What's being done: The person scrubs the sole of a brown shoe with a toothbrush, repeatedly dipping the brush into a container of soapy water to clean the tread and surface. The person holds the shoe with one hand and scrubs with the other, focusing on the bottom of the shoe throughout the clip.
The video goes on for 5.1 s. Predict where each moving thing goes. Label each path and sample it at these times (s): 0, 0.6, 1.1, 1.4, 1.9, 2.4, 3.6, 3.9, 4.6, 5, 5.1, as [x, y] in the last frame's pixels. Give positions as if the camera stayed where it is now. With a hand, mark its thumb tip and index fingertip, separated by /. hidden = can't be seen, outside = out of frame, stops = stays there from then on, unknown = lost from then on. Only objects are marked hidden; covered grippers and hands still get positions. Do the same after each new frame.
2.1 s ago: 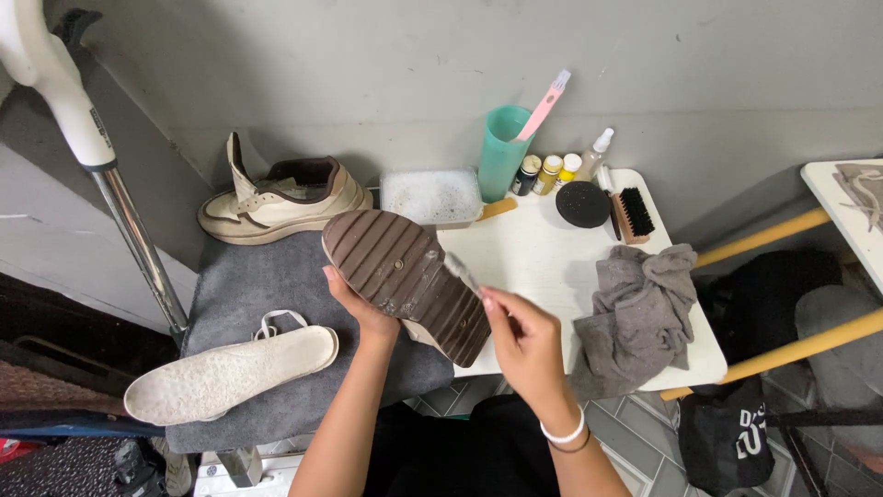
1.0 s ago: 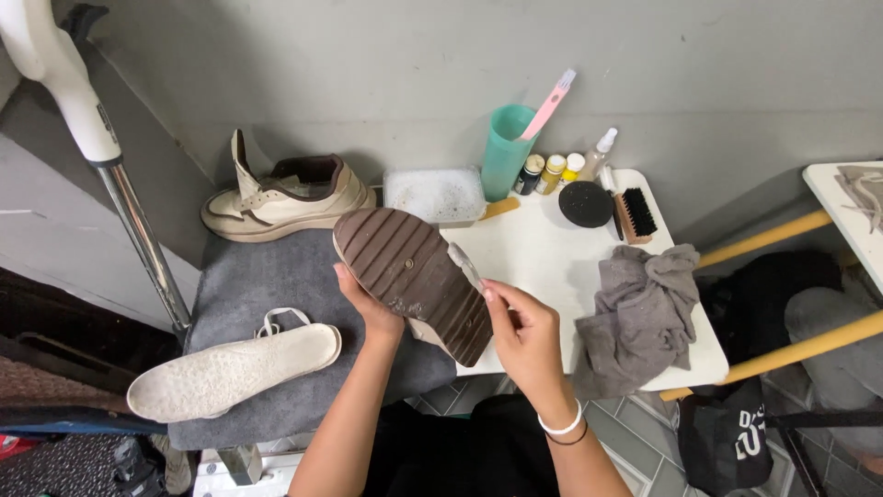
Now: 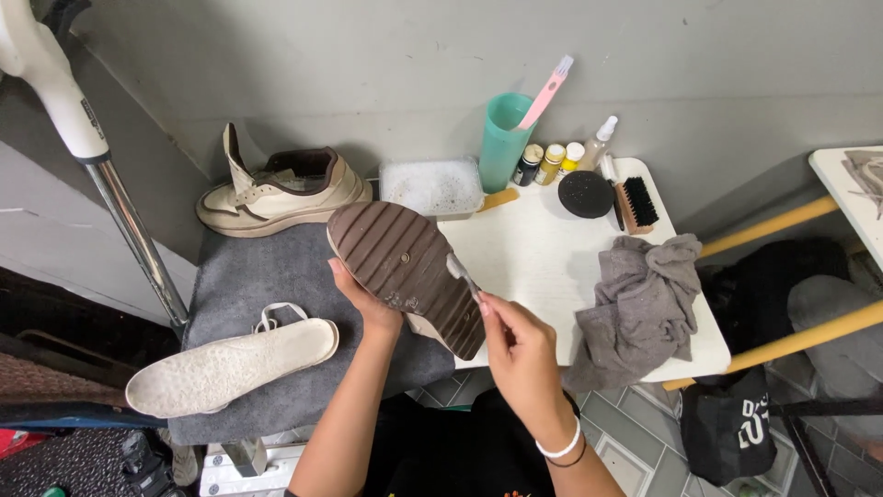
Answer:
cream sneaker with brown ridged sole: [406, 275] [407, 275] [387, 283] [385, 285] [389, 283] [401, 283] [393, 280] stops
white toothbrush: [475, 291] [467, 305] [507, 227] [477, 227] [471, 226] [481, 258] [483, 195] [482, 192] [451, 295] [468, 275] [444, 305]
left hand: [330, 262]/[373, 228] [332, 263]/[372, 229] [296, 286]/[312, 237] [292, 288]/[304, 245] [307, 298]/[319, 258] [374, 309]/[367, 264] [382, 303]/[373, 270] [399, 314]/[374, 273] [397, 322]/[396, 290] stops
right hand: [483, 314]/[478, 291] [475, 329]/[467, 311] [519, 241]/[512, 228] [487, 242]/[480, 229] [487, 242]/[477, 229] [489, 275]/[482, 258] [490, 193]/[485, 198] [494, 205]/[482, 195] [467, 311]/[453, 289] [479, 294]/[471, 269] [462, 322]/[446, 300]

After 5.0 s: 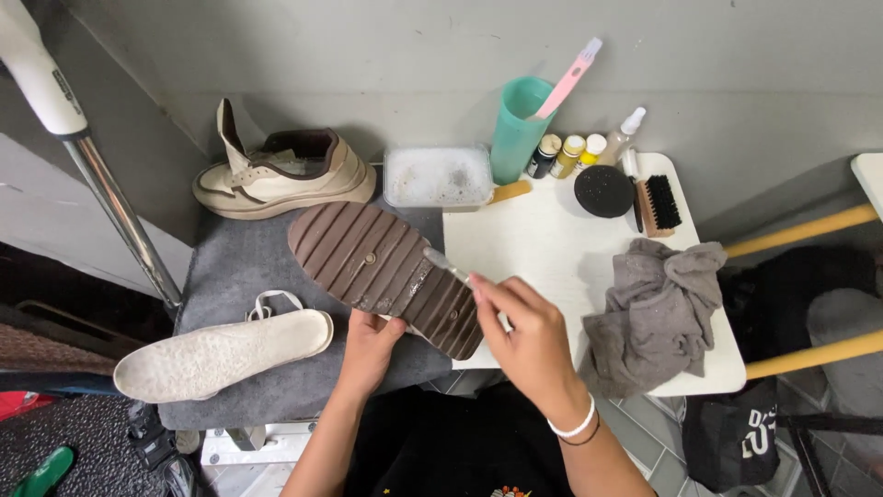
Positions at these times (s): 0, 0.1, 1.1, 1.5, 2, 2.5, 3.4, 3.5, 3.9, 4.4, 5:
white toothbrush: [466, 279] [439, 311] [434, 309] [459, 273] [458, 277] [455, 287] [454, 267] [437, 289] [451, 263] [449, 267] [440, 297]
left hand: [398, 321]/[394, 283] [398, 319]/[394, 283] [399, 314]/[391, 282] [400, 313]/[376, 275] [402, 314]/[391, 284] [400, 314]/[391, 280] [402, 312]/[392, 286] [398, 312]/[392, 277] [400, 313]/[391, 284] [403, 312]/[377, 273] [398, 310]/[392, 281]
right hand: [477, 300]/[471, 272] [457, 330]/[441, 305] [451, 327]/[434, 306] [474, 289]/[460, 282] [468, 294]/[461, 276] [462, 304]/[456, 308] [464, 285]/[459, 262] [445, 306]/[438, 305] [463, 279]/[454, 254] [462, 284]/[449, 277] [450, 316]/[441, 302]

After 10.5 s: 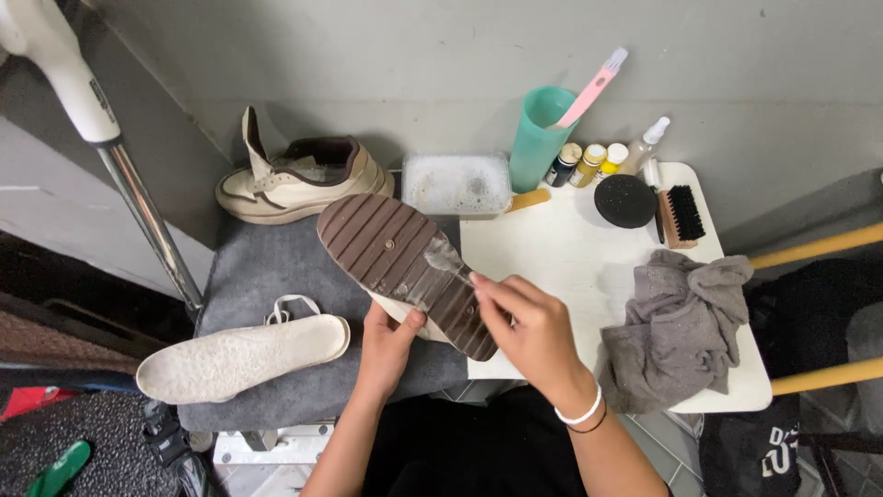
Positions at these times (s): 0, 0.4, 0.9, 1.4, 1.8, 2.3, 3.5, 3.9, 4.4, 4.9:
white toothbrush: [470, 279] [445, 306] [445, 299] [462, 276] [457, 279] [459, 287] [470, 286] [464, 307] [469, 305] [472, 302]
right hand: [480, 296]/[468, 289] [462, 323]/[448, 303] [455, 320]/[442, 308] [468, 295]/[463, 294] [464, 300]/[459, 297] [463, 305]/[476, 327] [483, 305]/[474, 308] [475, 332]/[463, 312] [477, 329]/[467, 304] [477, 324]/[474, 324]

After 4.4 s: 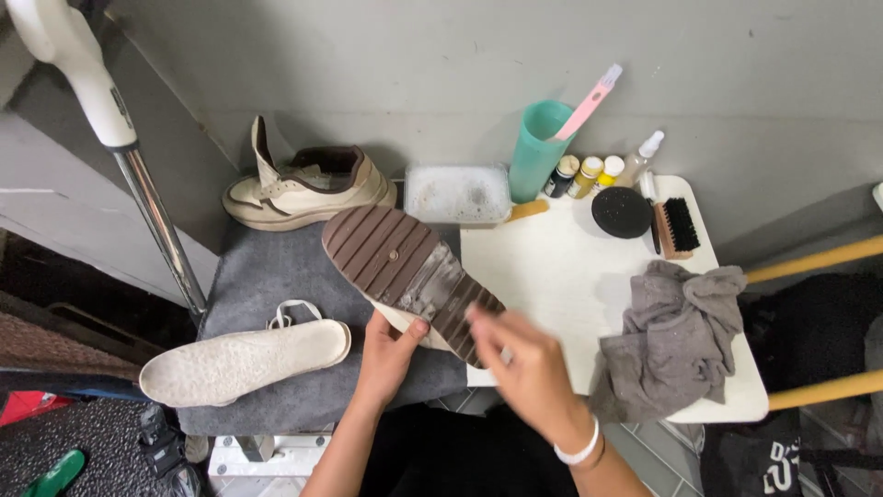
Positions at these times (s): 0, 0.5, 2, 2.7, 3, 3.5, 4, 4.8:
white toothbrush: [468, 312] [471, 309] [487, 287] [450, 323] [454, 314] [443, 318] [442, 322] [456, 320]
right hand: [476, 335]/[466, 311] [476, 330]/[473, 330] [497, 303]/[485, 295] [462, 344]/[450, 323] [463, 335]/[451, 316] [457, 336]/[446, 334] [456, 340]/[445, 315] [469, 339]/[459, 315]

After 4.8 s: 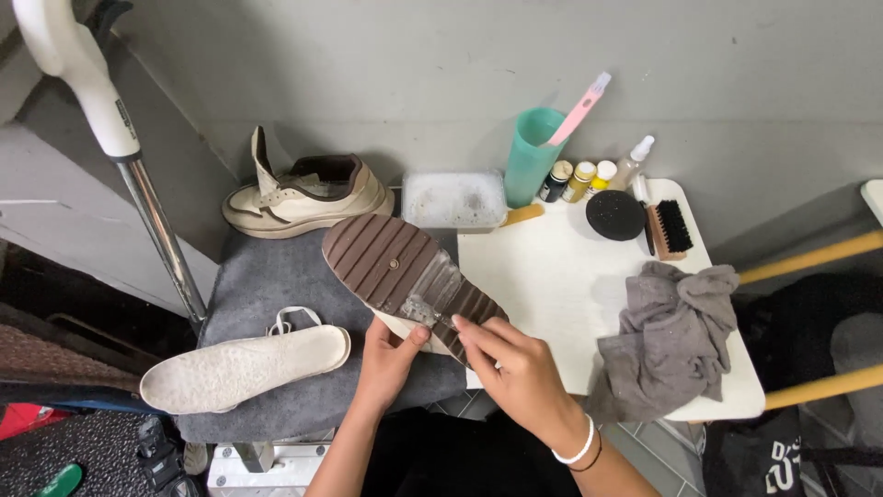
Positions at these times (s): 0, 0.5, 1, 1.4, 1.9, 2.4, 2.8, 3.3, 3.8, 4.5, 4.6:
white toothbrush: [451, 323] [455, 328] [474, 316] [475, 314] [456, 322] [446, 318] [478, 287] [465, 298] [504, 207] [488, 207] [487, 209]
right hand: [465, 342]/[454, 318] [464, 352]/[454, 331] [479, 337]/[473, 334] [483, 335]/[476, 318] [464, 343]/[453, 326] [458, 337]/[449, 320] [488, 301]/[481, 279] [469, 313]/[482, 337] [511, 208]/[505, 205] [506, 209]/[512, 228] [505, 212]/[507, 229]

